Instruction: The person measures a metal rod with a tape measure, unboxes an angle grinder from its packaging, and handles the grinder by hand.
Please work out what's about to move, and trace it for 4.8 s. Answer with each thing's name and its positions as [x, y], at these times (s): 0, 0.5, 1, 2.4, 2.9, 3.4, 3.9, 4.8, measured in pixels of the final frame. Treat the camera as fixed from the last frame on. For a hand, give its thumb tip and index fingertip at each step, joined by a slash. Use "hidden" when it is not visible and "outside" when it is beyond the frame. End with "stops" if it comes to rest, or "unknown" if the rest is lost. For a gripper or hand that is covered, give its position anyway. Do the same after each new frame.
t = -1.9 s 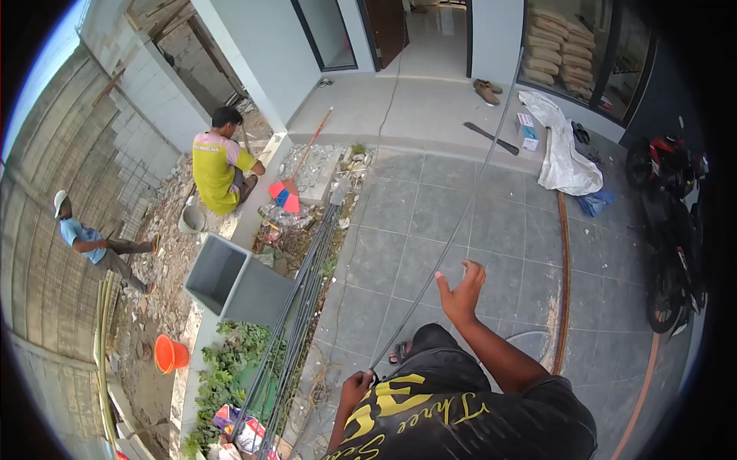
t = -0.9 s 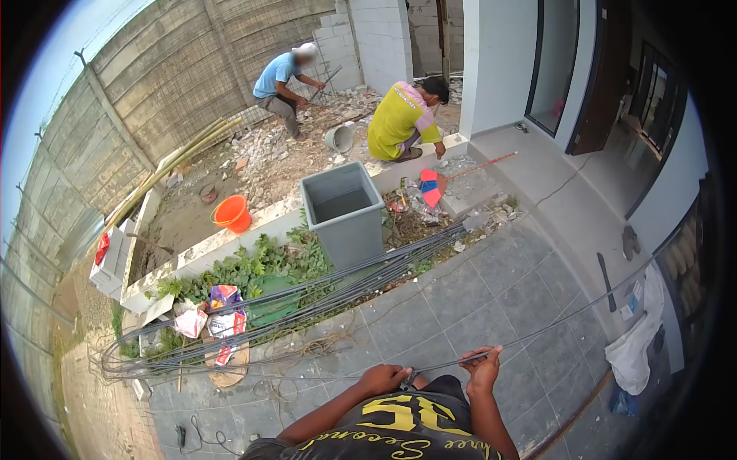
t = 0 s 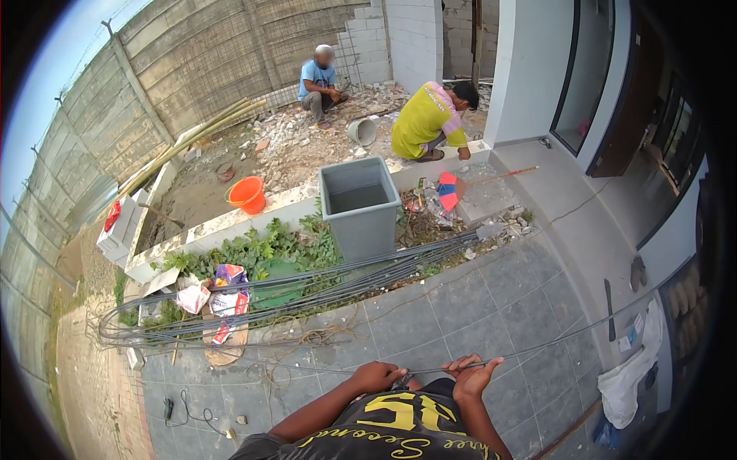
long thin metal rod: [426, 370] [423, 371] [421, 371] [273, 345] stops
left hand: [406, 371]/[397, 377] [407, 373]/[399, 378] [403, 376]/[395, 381] outside [370, 435]/[372, 441] [342, 414]/[344, 422] outside outside
right hand: [506, 360]/[466, 368] [506, 360]/[468, 367] [504, 361]/[466, 368] [466, 316]/[467, 333] [425, 309]/[429, 314] [397, 358]/[395, 357] [292, 406]/[295, 404] [235, 431]/[242, 420]

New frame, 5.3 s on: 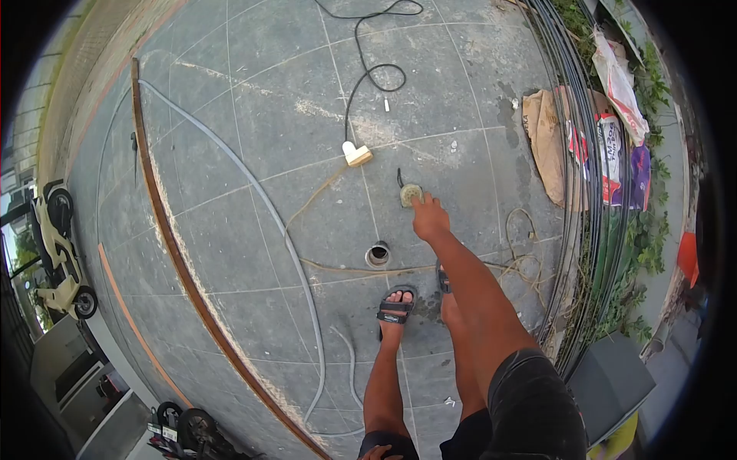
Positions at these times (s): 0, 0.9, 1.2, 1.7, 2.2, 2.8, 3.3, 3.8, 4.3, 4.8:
tape measure with green blade: [411, 195] [466, 360] [463, 375] [483, 304] [319, 274] hidden hidden hidden outside [256, 397]
cream extension socket with plug: [357, 154] [357, 154] [360, 151] [343, 246] [305, 326] outside hidden hidden hidden outside
left hand: [411, 336]/[409, 323] [361, 169]/[330, 170] [380, 149]/[344, 147] [355, 264]/[350, 217] [289, 420]/[277, 418] outside unknown
right hand: [416, 216]/[415, 202] [472, 351]/[458, 354] [465, 380]/[451, 370] [473, 301]/[461, 288] [338, 214]/[273, 198] unknown

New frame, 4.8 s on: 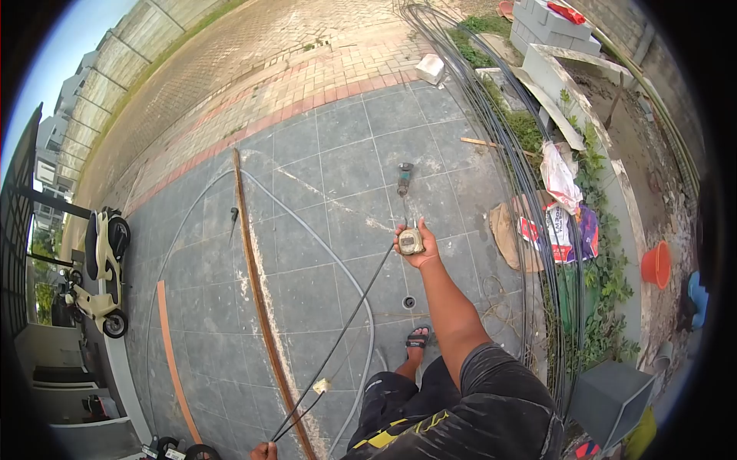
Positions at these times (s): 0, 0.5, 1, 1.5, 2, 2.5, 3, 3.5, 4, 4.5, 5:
tape measure with green blade: [410, 242] [454, 161] [546, 371] outside hidden hidden hidden hidden outside outside outside
teal angle grinder with black cord: [404, 178] [410, 181] [469, 286] [493, 404] outside outside outside outside outside outside outside
cream extension socket with plug: [321, 386] [341, 371] [352, 391] [330, 398] [348, 448] [365, 451] [374, 456] [415, 457] [418, 444] stops
left hand: [274, 441]/[275, 445] [310, 403]/[304, 418] [317, 420]/[313, 428] [337, 452]/[328, 457] outside outside outside outside outside outside outside
right hand: [424, 215]/[401, 224] [464, 132]/[451, 141] [581, 344]/[553, 328] outside unknown

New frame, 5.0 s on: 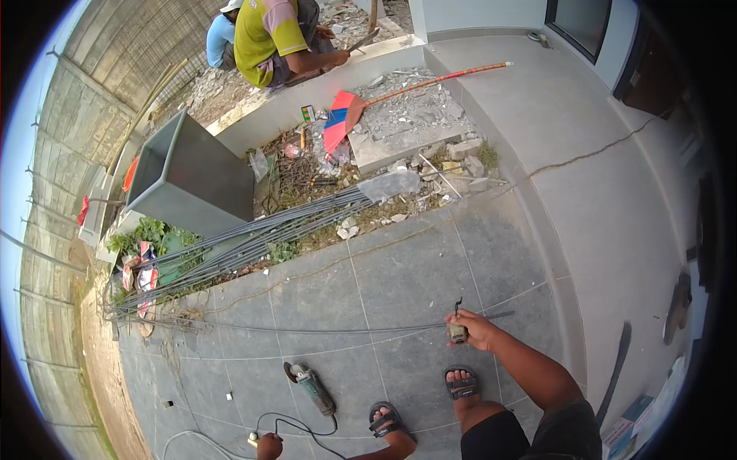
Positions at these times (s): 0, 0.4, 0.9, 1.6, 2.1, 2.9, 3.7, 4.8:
tape measure with green blade: [458, 331] [417, 321] [446, 310] [433, 344] [437, 332] [400, 341] [393, 337] [345, 337]
left hand: [277, 435]/[278, 437] [392, 348]/[388, 329] [435, 313]/[431, 307] [412, 306]/[413, 316] [433, 309]/[424, 301] [402, 340]/[399, 341] [391, 337]/[385, 337] [344, 338]/[338, 337]
right hand: [453, 316]/[449, 321] [415, 325]/[409, 311] [444, 304]/[442, 296] [428, 326]/[419, 322] [433, 315]/[428, 318] [510, 278]/[506, 281] [510, 312]/[509, 315] [507, 316]/[516, 310]

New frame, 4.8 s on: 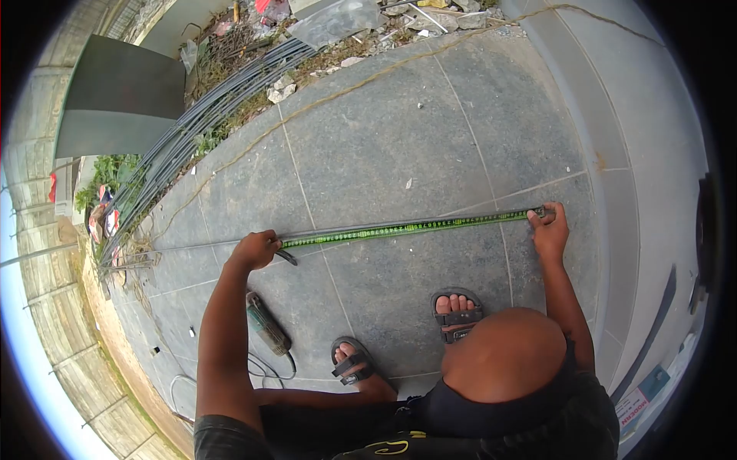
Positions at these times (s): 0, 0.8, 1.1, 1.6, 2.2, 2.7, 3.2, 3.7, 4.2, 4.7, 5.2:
tape measure with green blade: [271, 246] [245, 246] [247, 246] [246, 247] [245, 246] [252, 246] stops
small pale pebble: [420, 106] [420, 106] [420, 106] [420, 106] [420, 106] [420, 106] [418, 106] [309, 181] [284, 229] stops
left hand: [279, 245]/[274, 245] [251, 243]/[249, 242] stops
right hand: [530, 215]/[543, 208] [536, 213]/[546, 205] [535, 214]/[546, 204] [533, 215]/[545, 206] [532, 216]/[546, 205] [469, 165]/[468, 158] [417, 107]/[418, 101] [306, 183]/[302, 181] [279, 233]/[277, 231] [278, 235]/[275, 236] [282, 233]/[277, 237]

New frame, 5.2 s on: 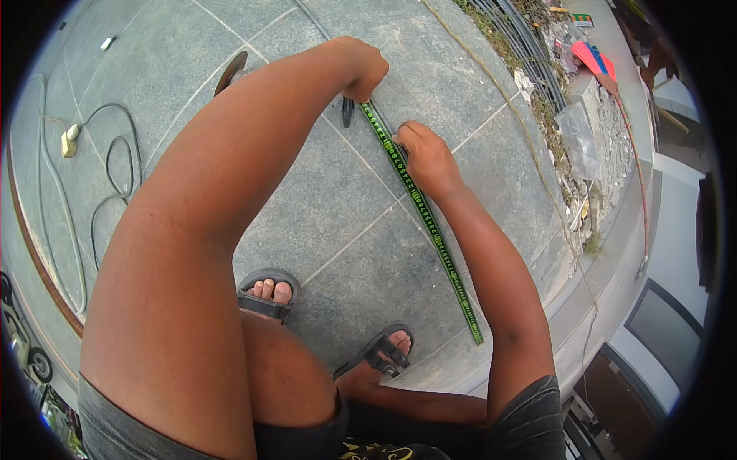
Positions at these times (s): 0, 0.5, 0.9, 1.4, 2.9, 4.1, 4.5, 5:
right hand: [408, 145]/[403, 139] [416, 147]/[408, 141] [411, 147]/[406, 143] [416, 146]/[411, 139] [412, 147]/[407, 141] [409, 144]/[406, 141] [421, 136]/[418, 132] [396, 146]/[395, 141]

